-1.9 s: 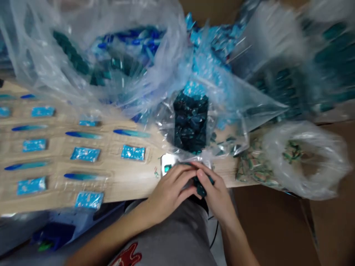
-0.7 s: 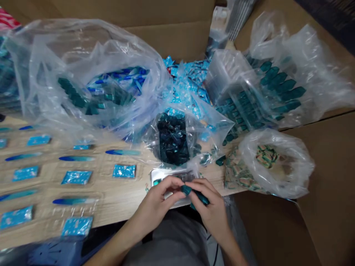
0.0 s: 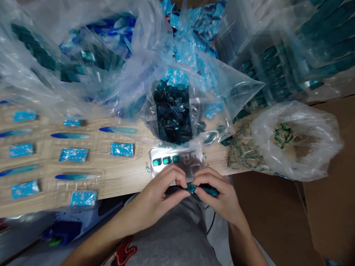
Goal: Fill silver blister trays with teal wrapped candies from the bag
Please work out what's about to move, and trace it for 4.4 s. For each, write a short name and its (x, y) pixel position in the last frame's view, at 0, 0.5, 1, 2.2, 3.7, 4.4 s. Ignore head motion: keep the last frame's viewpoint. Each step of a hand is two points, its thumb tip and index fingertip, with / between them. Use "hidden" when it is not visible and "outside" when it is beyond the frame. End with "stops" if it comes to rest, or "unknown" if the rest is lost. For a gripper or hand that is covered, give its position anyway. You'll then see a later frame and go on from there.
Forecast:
handful of teal wrapped candies: (210, 191) (210, 192) (204, 191) (201, 177) (208, 165) (219, 178)
teal wrapped candy: (191, 188) (192, 192) (187, 182) hidden (184, 157) (185, 157)
left hand: (186, 189)/(186, 188) (191, 190)/(187, 195) (187, 172)/(185, 171) (188, 172)/(199, 166) (179, 172)/(186, 165) (179, 182)/(178, 180)
right hand: (194, 186)/(189, 188) (195, 186)/(191, 190) (191, 187)/(182, 176) (197, 160)/(187, 153) (196, 161)/(188, 153) (204, 170)/(203, 166)

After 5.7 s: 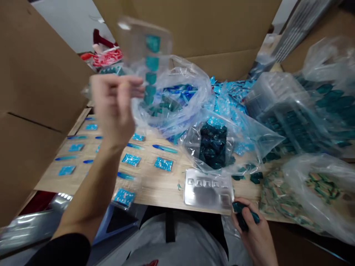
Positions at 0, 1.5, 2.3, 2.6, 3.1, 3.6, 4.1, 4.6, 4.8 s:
clear blister tray: (143, 63) (192, 100) (192, 100) (192, 100) (192, 100) (192, 100) hidden hidden hidden
handful of teal wrapped candies: (244, 216) (219, 214) (210, 226) (217, 224) (219, 229) (213, 221) (213, 213) (212, 206) (204, 207)
teal wrapped candy: (152, 64) (201, 100) (201, 100) (201, 100) (201, 100) hidden hidden hidden hidden
teal wrapped candy: (153, 44) (204, 96) (204, 96) (204, 96) hidden hidden hidden hidden hidden
teal wrapped candy: hidden (202, 211) (196, 214) (197, 212) (196, 207) (194, 221) (194, 212) (193, 202) (189, 191)
left hand: (126, 80)/(130, 82) (200, 218)/(201, 212) (193, 214)/(191, 216) (194, 210)/(191, 214) (195, 203)/(190, 209) (194, 231)/(192, 220) (193, 209)/(191, 216) (190, 191)/(192, 200) (188, 187)/(188, 192)
right hand: (242, 205)/(236, 202) (199, 208)/(199, 202) (203, 216)/(196, 215) (200, 215)/(198, 214) (200, 218)/(197, 211) (194, 222)/(198, 224) (193, 215)/(195, 217) (196, 203)/(196, 206) (193, 202)/(190, 189)

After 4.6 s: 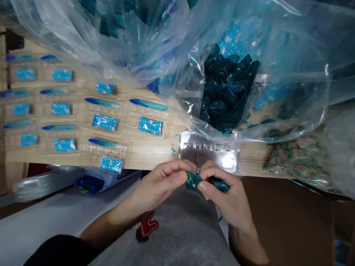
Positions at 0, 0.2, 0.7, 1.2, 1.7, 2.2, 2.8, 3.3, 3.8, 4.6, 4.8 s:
handful of teal wrapped candies: (220, 185) (207, 180) (196, 157) (217, 162) (211, 169) (218, 172) (213, 185) (233, 176) (233, 174) (224, 181) (232, 185)
teal wrapped candy: (193, 180) (186, 161) (183, 146) (186, 146) stops
teal wrapped candy: hidden hidden hidden hidden hidden (200, 167) (198, 163) (198, 146) stops
teal wrapped candy: hidden hidden hidden hidden hidden hidden hidden hidden hidden (220, 167) (227, 173)
left hand: (188, 170)/(191, 177) (185, 157)/(186, 161) (173, 148)/(179, 146) (182, 151)/(182, 146) (199, 172)/(206, 167) (197, 171)/(207, 163) (192, 173)/(200, 172) (195, 155)/(205, 152) (201, 154)/(200, 150) (214, 177)/(224, 161) (217, 178)/(228, 165)
right hand: (197, 179)/(197, 183) (193, 172)/(189, 159) (193, 148)/(186, 142) (211, 150)/(203, 148) (215, 157)/(198, 144) (206, 166)/(202, 161) (203, 174)/(195, 171) (221, 165)/(216, 163) (220, 166)/(216, 162) (221, 169)/(216, 160) (230, 171)/(220, 165)

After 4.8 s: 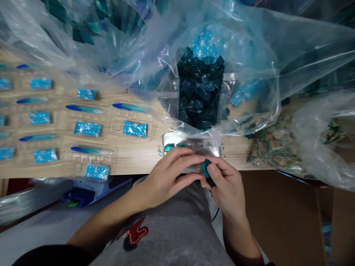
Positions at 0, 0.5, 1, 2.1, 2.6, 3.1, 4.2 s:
handful of teal wrapped candies: (211, 178) (240, 161) (214, 177) (210, 177) (216, 164) (209, 153) (205, 176)
teal wrapped candy: (206, 167) (237, 145) hidden hidden hidden hidden hidden
teal wrapped candy: hidden hidden (209, 168) (201, 173) (202, 154) (193, 145) hidden
left hand: (197, 172)/(206, 159) (189, 167)/(198, 154) (205, 172)/(215, 161) (189, 177)/(196, 171) (178, 164)/(181, 165) (174, 157)/(178, 155) (193, 164)/(198, 161)
right hand: (209, 164)/(200, 160) (244, 143)/(237, 136) (226, 161)/(213, 137) (195, 180)/(196, 164) (201, 160)/(199, 151) (197, 148)/(189, 141) (185, 182)/(197, 137)

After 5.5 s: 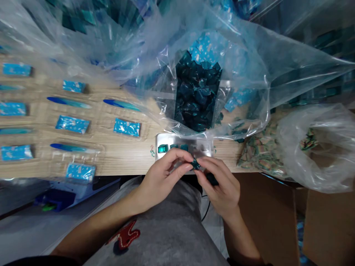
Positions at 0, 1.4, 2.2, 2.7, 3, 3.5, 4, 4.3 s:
handful of teal wrapped candies: (211, 178) (187, 209) (223, 240) hidden hidden hidden hidden hidden
teal wrapped candy: (196, 165) hidden (210, 227) (204, 227) (193, 203) (184, 193) (180, 189) (185, 183)
left hand: (190, 164)/(192, 162) (187, 208)/(191, 201) (209, 234)/(218, 229) (196, 227)/(207, 225) (188, 210)/(193, 204) (179, 193)/(180, 197) (173, 185)/(176, 192) (176, 184)/(185, 186)
right hand: (199, 170)/(194, 160) (199, 196)/(193, 181) (210, 226)/(209, 223) (196, 229)/(209, 222) (190, 207)/(192, 200) (182, 201)/(182, 186) (177, 192)/(180, 181) (182, 189)/(180, 179)

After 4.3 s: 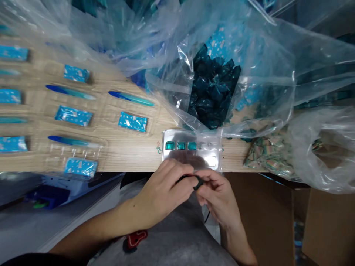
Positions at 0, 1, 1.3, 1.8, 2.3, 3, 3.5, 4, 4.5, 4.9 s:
clear blister tray: (192, 150) (192, 150) (192, 150) (192, 150) (192, 150) (192, 150) (192, 150) (192, 150) (195, 156) (342, 211)
teal wrapped candy: (170, 146) (170, 146) (170, 146) (170, 146) (170, 146) (170, 146) (170, 146) (170, 146) (171, 144) (327, 172)
teal wrapped candy: (181, 146) (181, 146) (181, 146) (181, 146) (181, 146) (181, 146) (181, 146) (181, 146) (184, 145) (351, 180)
teal wrapped candy: (192, 146) (192, 146) (192, 146) (192, 146) (192, 146) (192, 146) (192, 146) (192, 146) (195, 145) outside
teal wrapped candy: (198, 182) (204, 146) (204, 146) (204, 146) (204, 146) (204, 146) (204, 146) (204, 146) (209, 147) outside
teal wrapped candy: hidden (214, 172) (212, 172) (213, 176) (204, 183) (194, 173) (219, 146) (214, 147) (220, 147) outside
left hand: (189, 182)/(198, 184) (215, 175)/(220, 166) (208, 175)/(215, 169) (204, 174)/(213, 177) (204, 177)/(206, 181) (191, 175)/(199, 178) (185, 171)/(185, 173) (180, 167)/(184, 170) (186, 173)/(187, 180) unknown
right hand: (197, 188)/(191, 177) (237, 157)/(216, 140) (219, 178)/(232, 154) (215, 178)/(216, 167) (209, 188)/(209, 175) (199, 182)/(194, 171) (224, 151)/(220, 146) (212, 150)/(209, 145) (223, 180)/(222, 164) unknown

